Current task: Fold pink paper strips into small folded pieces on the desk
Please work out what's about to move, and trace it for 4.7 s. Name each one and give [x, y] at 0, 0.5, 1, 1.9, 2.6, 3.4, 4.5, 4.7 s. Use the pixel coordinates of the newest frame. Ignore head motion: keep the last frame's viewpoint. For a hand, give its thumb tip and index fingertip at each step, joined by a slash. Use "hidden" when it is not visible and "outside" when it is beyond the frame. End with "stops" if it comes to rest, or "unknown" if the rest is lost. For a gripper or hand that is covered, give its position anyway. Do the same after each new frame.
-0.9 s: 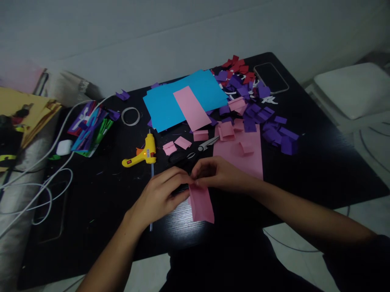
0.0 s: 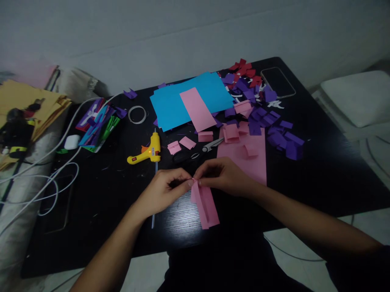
creased pink paper strip: [205, 204] [205, 204] [207, 204] [201, 193] [198, 181] [202, 193] [205, 204] [204, 204]
left hand: [193, 181]/[193, 187] [193, 180]/[193, 186] [191, 190]/[204, 182] [192, 185]/[196, 178] [190, 181]/[193, 173] [190, 177]/[190, 173] [193, 180]/[191, 185] [193, 179]/[191, 185]
right hand: [196, 184]/[195, 180] [195, 184]/[194, 180] [196, 184]/[198, 175] [201, 177]/[198, 179] [195, 183]/[194, 176] [197, 181]/[190, 175] [201, 187]/[194, 184] [201, 188]/[193, 185]

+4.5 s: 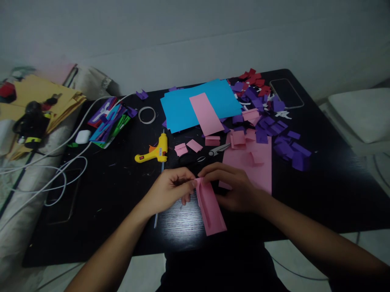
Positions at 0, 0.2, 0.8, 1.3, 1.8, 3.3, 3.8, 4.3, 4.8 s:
creased pink paper strip: [210, 207] [209, 207] [209, 206] [210, 207] [209, 208] [203, 196] [201, 198] [211, 205] [213, 206]
left hand: [200, 182]/[196, 187] [199, 182]/[197, 187] [198, 183]/[195, 189] [198, 181]/[197, 187] [198, 182]/[197, 187] [198, 188]/[198, 181] [197, 186]/[198, 180] [199, 188]/[202, 185] [198, 189]/[207, 184]
right hand: [207, 189]/[201, 187] [207, 191]/[200, 187] [207, 187]/[202, 187] [208, 185]/[201, 186] [208, 185]/[199, 187] [207, 186]/[205, 185] [214, 185]/[204, 169] [203, 183]/[202, 182] [202, 182]/[201, 182]

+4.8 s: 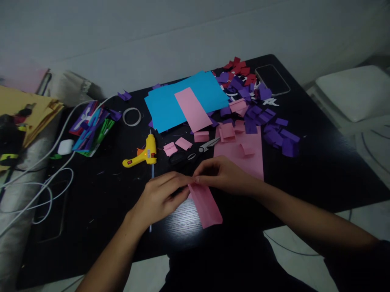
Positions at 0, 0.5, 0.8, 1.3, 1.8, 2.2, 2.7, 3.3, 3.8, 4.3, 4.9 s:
creased pink paper strip: [205, 204] [202, 203] [199, 205] [200, 206] [200, 207] [199, 208] [199, 210] [198, 206] [199, 208] [198, 206] [200, 204]
right hand: [191, 181]/[191, 181] [193, 187]/[192, 183] [193, 183]/[191, 183] [193, 186]/[193, 185] [192, 190]/[193, 186] [192, 187]/[193, 186] [193, 187]/[193, 186] [193, 188]/[191, 186] [192, 190]/[192, 187] stops

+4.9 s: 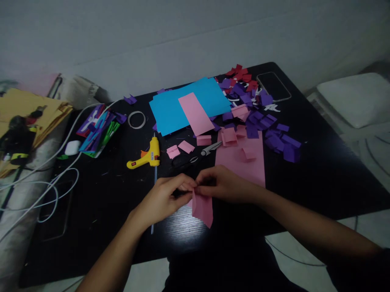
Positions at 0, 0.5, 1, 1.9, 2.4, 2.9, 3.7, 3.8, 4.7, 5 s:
creased pink paper strip: [202, 207] [202, 208] [202, 203] [201, 203] [191, 190] [194, 194] [193, 185] [194, 186] [191, 176] [191, 177]
left hand: [193, 194]/[198, 188] [192, 193]/[198, 189] [192, 193]/[197, 188] [191, 192]/[196, 188] [185, 184]/[185, 177] [186, 186]/[190, 181] [190, 187]/[189, 184] [191, 187]/[190, 184] [191, 181]/[184, 182] [192, 181]/[184, 185]
right hand: [195, 191]/[195, 192] [195, 193]/[196, 193] [200, 189]/[193, 190] [199, 190]/[195, 190] [199, 187]/[191, 177] [198, 185]/[195, 179] [196, 187]/[199, 184] [196, 186]/[200, 183] [194, 187]/[200, 178] [194, 187]/[203, 179]

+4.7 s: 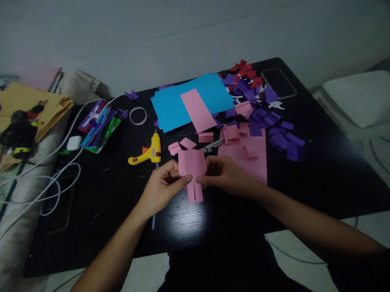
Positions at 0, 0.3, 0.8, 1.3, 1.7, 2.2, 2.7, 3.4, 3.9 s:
right hand: [195, 183]/[202, 175] [196, 184]/[204, 176] [196, 181]/[202, 175] [196, 182]/[200, 176] [196, 179]/[201, 175] [195, 183]/[196, 177] stops

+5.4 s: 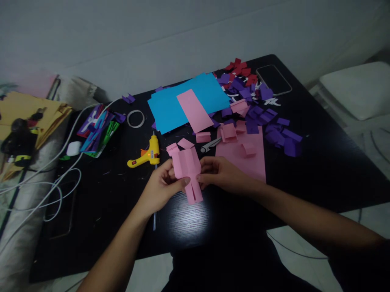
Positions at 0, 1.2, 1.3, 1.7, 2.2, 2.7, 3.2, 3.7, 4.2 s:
creased pink paper strip: [188, 173] [195, 163] [195, 163] [193, 165] [193, 166] [191, 168] [189, 171] [188, 172] [184, 168]
left hand: [192, 179]/[190, 166] [195, 175]/[189, 183] [195, 174]/[190, 184] [194, 173]/[192, 184] [192, 173]/[190, 182] [193, 173]/[191, 179] [194, 177]/[196, 180] [192, 177]/[193, 184] [189, 174]/[188, 179]
right hand: [194, 181]/[195, 175] [196, 171]/[201, 165] [196, 172]/[201, 165] [195, 175]/[196, 164] [194, 177]/[194, 167] [194, 177]/[194, 170] [193, 179]/[193, 175] [195, 182]/[195, 176] [198, 172]/[198, 169]

